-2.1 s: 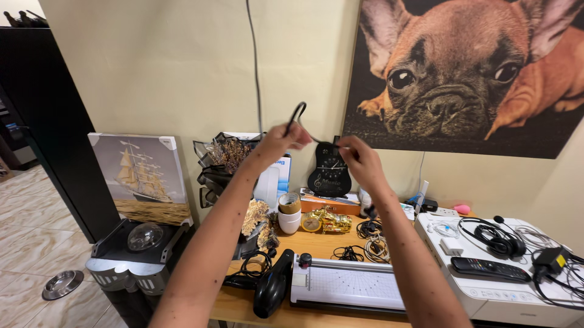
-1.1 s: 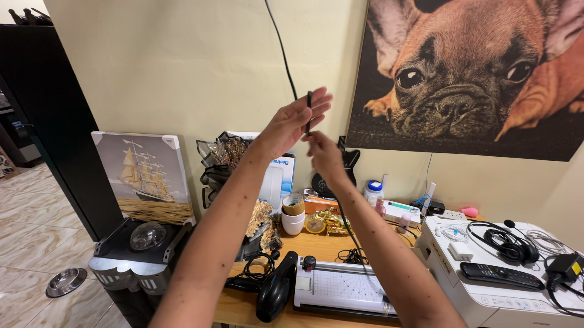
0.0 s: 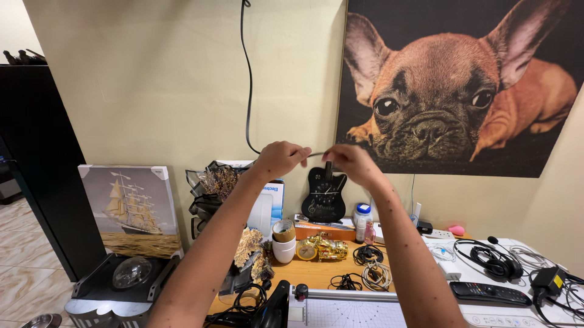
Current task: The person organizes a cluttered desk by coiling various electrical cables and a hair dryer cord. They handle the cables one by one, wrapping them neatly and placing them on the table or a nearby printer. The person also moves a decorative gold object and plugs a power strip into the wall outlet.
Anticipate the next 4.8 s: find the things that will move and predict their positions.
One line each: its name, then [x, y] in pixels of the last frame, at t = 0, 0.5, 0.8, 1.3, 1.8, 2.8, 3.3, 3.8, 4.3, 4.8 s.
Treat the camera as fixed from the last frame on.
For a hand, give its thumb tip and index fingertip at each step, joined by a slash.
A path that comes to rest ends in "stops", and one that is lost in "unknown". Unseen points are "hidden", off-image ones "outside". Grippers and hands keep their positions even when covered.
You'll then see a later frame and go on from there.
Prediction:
black power cord with plug: [312, 154] [304, 136] [289, 131] [288, 146] [297, 142] [283, 129] [278, 144] [284, 167] [298, 160] [301, 158]
left hand: [308, 152]/[301, 166] [298, 115]/[302, 137] [296, 109]/[305, 124] [303, 141]/[292, 145] [292, 124]/[285, 153] [283, 107]/[282, 127] [279, 121]/[281, 130] [283, 154]/[275, 160] [299, 154]/[292, 155] [302, 146]/[295, 151]
right hand: [329, 159]/[325, 160] [307, 148]/[303, 131] [284, 164]/[284, 153] [313, 173]/[311, 174] [328, 121]/[327, 111] [291, 152]/[301, 118] [295, 181]/[294, 170] [304, 191]/[304, 180] [326, 147]/[321, 145] [319, 161]/[307, 163]

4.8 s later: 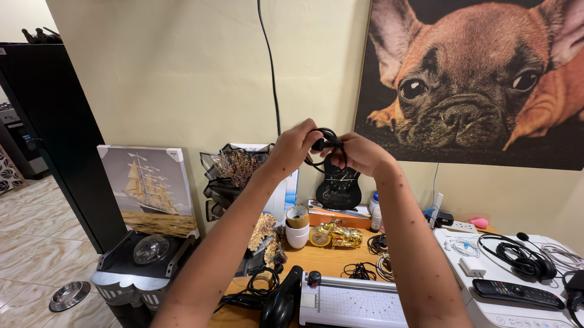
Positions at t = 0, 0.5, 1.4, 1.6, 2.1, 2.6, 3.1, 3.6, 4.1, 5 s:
black power cord with plug: [323, 149] [306, 144] [306, 170] [305, 183] [295, 193] [284, 187] [281, 170] stops
left hand: [321, 133]/[313, 138] [310, 120]/[301, 132] [318, 152]/[310, 152] [316, 171]/[309, 171] [280, 183]/[286, 186] [266, 177]/[283, 180] [263, 184]/[275, 190] [274, 192]/[282, 193] [278, 184]/[285, 180] [389, 205]/[391, 202]
right hand: [338, 149]/[325, 150] [318, 153]/[309, 131] [307, 188]/[303, 170] [301, 194]/[318, 176] [299, 197]/[295, 195] [293, 202]/[295, 188] [303, 199]/[304, 193] [303, 205]/[301, 198] [316, 198]/[312, 187] [405, 221]/[401, 214]

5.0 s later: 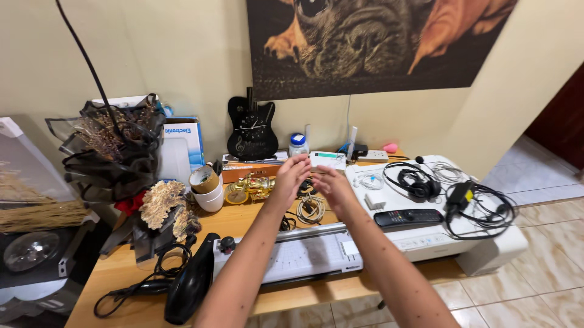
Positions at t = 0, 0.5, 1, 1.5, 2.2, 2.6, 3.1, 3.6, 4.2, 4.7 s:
white power strip with black adapter: [372, 155] [372, 155] [372, 155] [372, 155] [372, 155] [372, 155] [372, 155] [366, 158] [366, 160] [359, 160]
thin blue cable: hidden hidden [340, 152] [340, 152] [351, 149] [351, 148] [355, 145] [345, 153] stops
left hand: [302, 162]/[305, 157] [315, 145]/[315, 141] [329, 155]/[325, 149] [320, 159]/[324, 150] [324, 175]/[325, 153] [327, 176]/[325, 153] [334, 174]/[324, 156] [333, 176]/[322, 154] [329, 162]/[322, 152] [335, 144]/[332, 140]
right hand: [320, 176]/[317, 168] [345, 142]/[343, 136] [351, 153]/[351, 154] [340, 153]/[342, 156] [358, 154]/[357, 155] [353, 149]/[355, 152] [356, 145]/[358, 144] [367, 160]/[370, 151] [358, 163]/[362, 153] [358, 148]/[357, 150]

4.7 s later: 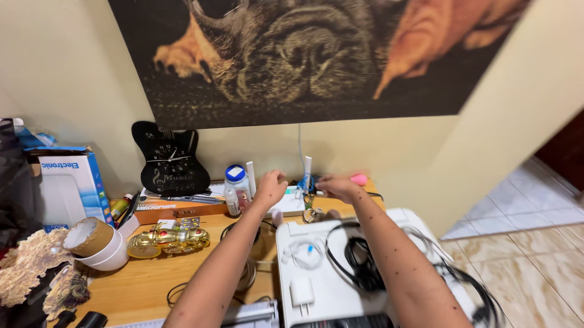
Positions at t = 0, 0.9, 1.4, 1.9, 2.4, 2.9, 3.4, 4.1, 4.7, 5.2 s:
white power strip with black adapter: [331, 186] [318, 183] [318, 183] [318, 183] [338, 189] [364, 187] [362, 183] [385, 198] [387, 191] [387, 191]
left hand: [284, 182]/[282, 175] [434, 195]/[433, 193] [418, 189]/[413, 187] [410, 197]/[391, 183] [389, 182]/[375, 178] [392, 199]/[374, 197] [364, 200]/[350, 209] [361, 198]/[351, 212] [353, 195]/[341, 206] [348, 196]/[341, 199]
right hand: [318, 186]/[318, 186] [454, 201]/[440, 198] [441, 206]/[433, 202] [403, 203]/[400, 193] [379, 207]/[378, 208] [384, 193]/[379, 188] [367, 196]/[355, 176] [351, 190]/[338, 183] [327, 184]/[321, 185] [334, 187]/[326, 189]

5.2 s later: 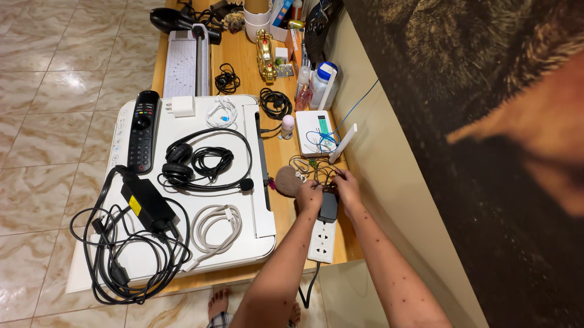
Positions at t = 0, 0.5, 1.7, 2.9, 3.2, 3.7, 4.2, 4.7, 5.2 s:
white power strip with black adapter: [323, 234] [323, 234] [323, 234] [327, 235] [335, 229] [340, 211] [339, 203] [339, 189] [344, 187]
thin black adapter cable: [325, 173] [321, 164] [335, 184] [331, 178] [332, 175] stops
brown makeup brush: [288, 181] [279, 170] stops
left hand: [318, 188]/[316, 183] [299, 195]/[287, 177] [326, 177]/[326, 165] [329, 226]/[323, 203] [334, 215]/[318, 187] [312, 194]/[319, 168] [323, 198]/[330, 185] [323, 204]/[330, 182] [333, 194]/[326, 175]
right hand: [336, 177]/[334, 171] [311, 179]/[313, 171] [343, 183]/[342, 173] [343, 185]/[341, 185] [335, 180]/[339, 174] [326, 216]/[360, 184] [332, 198]/[366, 176] [332, 191]/[363, 173] [334, 194]/[362, 171]

